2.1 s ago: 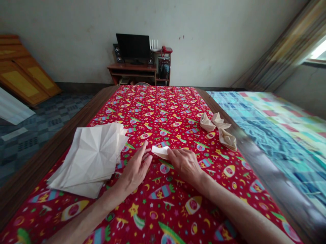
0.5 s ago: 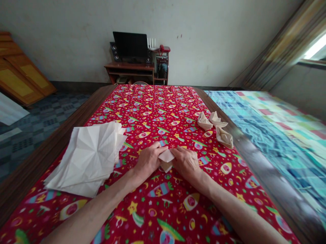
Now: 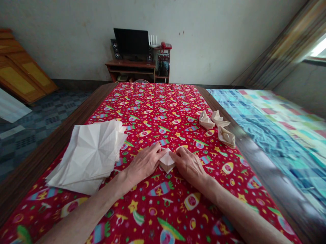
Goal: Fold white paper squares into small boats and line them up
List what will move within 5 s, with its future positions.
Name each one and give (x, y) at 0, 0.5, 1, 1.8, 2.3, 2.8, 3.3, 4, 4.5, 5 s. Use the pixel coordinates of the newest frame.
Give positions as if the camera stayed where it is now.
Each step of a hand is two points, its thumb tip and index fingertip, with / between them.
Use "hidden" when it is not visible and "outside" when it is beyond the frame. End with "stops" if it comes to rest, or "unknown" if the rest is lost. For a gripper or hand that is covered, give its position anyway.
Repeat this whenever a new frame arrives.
left hand: (161, 157)/(168, 152) (162, 159)/(166, 157) (161, 162)/(168, 159) (164, 163)/(168, 162) (165, 160)/(166, 155) (162, 168)/(167, 162) (163, 166)/(168, 153) (162, 165)/(168, 150) (163, 166)/(164, 163) (162, 158)/(159, 160)
right hand: (175, 158)/(172, 157) (174, 167)/(169, 161) (174, 168)/(168, 163) (173, 168)/(169, 168) (174, 168)/(173, 168) (173, 166)/(169, 166) (173, 165)/(173, 165) (171, 169)/(171, 171) (172, 169)/(172, 164) (172, 161)/(173, 166)

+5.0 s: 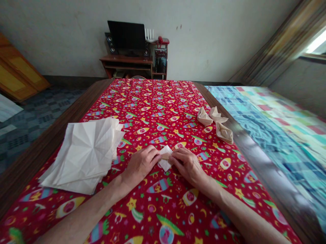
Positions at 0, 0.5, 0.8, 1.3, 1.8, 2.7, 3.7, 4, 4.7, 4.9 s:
left hand: (160, 156)/(158, 158) (160, 152)/(156, 154) (160, 152)/(155, 154) (163, 163)/(169, 150) (164, 170)/(170, 155) (157, 153)/(156, 155) (164, 152)/(165, 139) (159, 154)/(162, 144) (149, 168)/(163, 166) (151, 167)/(161, 167)
right hand: (171, 158)/(171, 163) (171, 153)/(176, 158) (171, 153)/(176, 158) (171, 153)/(176, 157) (175, 154)/(175, 154) (177, 165)/(167, 161) (175, 147)/(169, 141) (172, 155)/(171, 154) (172, 156)/(169, 157) (173, 158)/(168, 158)

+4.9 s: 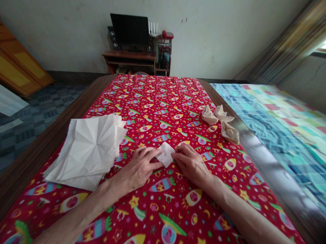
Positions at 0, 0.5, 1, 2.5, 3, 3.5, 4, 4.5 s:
folded white paper: (166, 154) (165, 154) (165, 149) (166, 148) (164, 149) (162, 146) (162, 145) (163, 149)
left hand: (153, 165)/(164, 166) (157, 161)/(163, 156) (157, 153)/(159, 155) (162, 165)/(168, 151) (152, 159)/(157, 150) (160, 152)/(159, 147) (164, 150)/(164, 146) (160, 147)/(160, 139)
right hand: (176, 157)/(171, 157) (173, 161)/(169, 157) (173, 153)/(172, 157) (177, 166)/(164, 156) (177, 162)/(169, 156) (168, 152)/(167, 150) (169, 150)/(169, 149) (169, 148)/(165, 147)

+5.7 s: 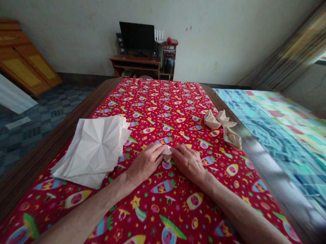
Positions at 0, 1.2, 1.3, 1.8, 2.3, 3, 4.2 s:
folded white paper: (167, 152) (172, 156) stops
left hand: (164, 153)/(168, 147) (161, 151)/(160, 156) (161, 149)/(163, 150) (168, 160)/(171, 158) (168, 167)/(176, 156) (168, 163)/(170, 158) (168, 156)/(164, 158)
right hand: (173, 153)/(171, 152) (178, 152)/(173, 151) (179, 151)/(175, 149) (181, 157)/(175, 157) (181, 162)/(174, 157) (181, 161)/(176, 159) (176, 156)/(180, 158)

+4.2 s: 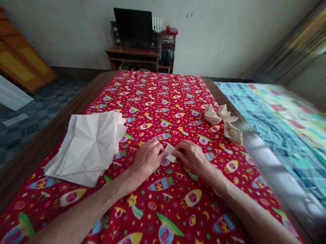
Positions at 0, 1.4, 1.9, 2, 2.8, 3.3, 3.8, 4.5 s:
left hand: (166, 153)/(162, 155) (161, 150)/(162, 152) (164, 157)/(163, 157) (163, 156)/(162, 158) (163, 151)/(157, 154) (162, 152)/(155, 153) (163, 152)/(156, 153) (165, 149)/(163, 151)
right hand: (174, 152)/(178, 154) (170, 156)/(177, 166) (172, 158)/(170, 160) (172, 158)/(170, 160) (172, 154)/(174, 158) (172, 153)/(175, 157) (169, 153)/(176, 155) (173, 158)/(173, 161)

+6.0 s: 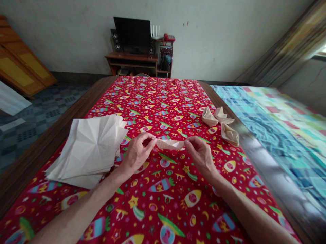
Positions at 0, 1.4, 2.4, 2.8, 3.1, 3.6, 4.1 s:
folded white paper: (170, 144) (168, 150) (165, 152) (168, 144) (163, 144) (168, 158) (168, 158)
left hand: (157, 139)/(155, 142) (170, 166)/(174, 152) (159, 149)/(163, 143) (159, 145)/(156, 132) (164, 147)/(166, 150) (165, 152)/(170, 147) (165, 155)/(170, 141)
right hand: (185, 141)/(185, 146) (177, 164)/(168, 153) (175, 155)/(171, 149) (177, 151)/(177, 154) (167, 162)/(167, 161) (172, 155)/(171, 146) (173, 155)/(171, 150)

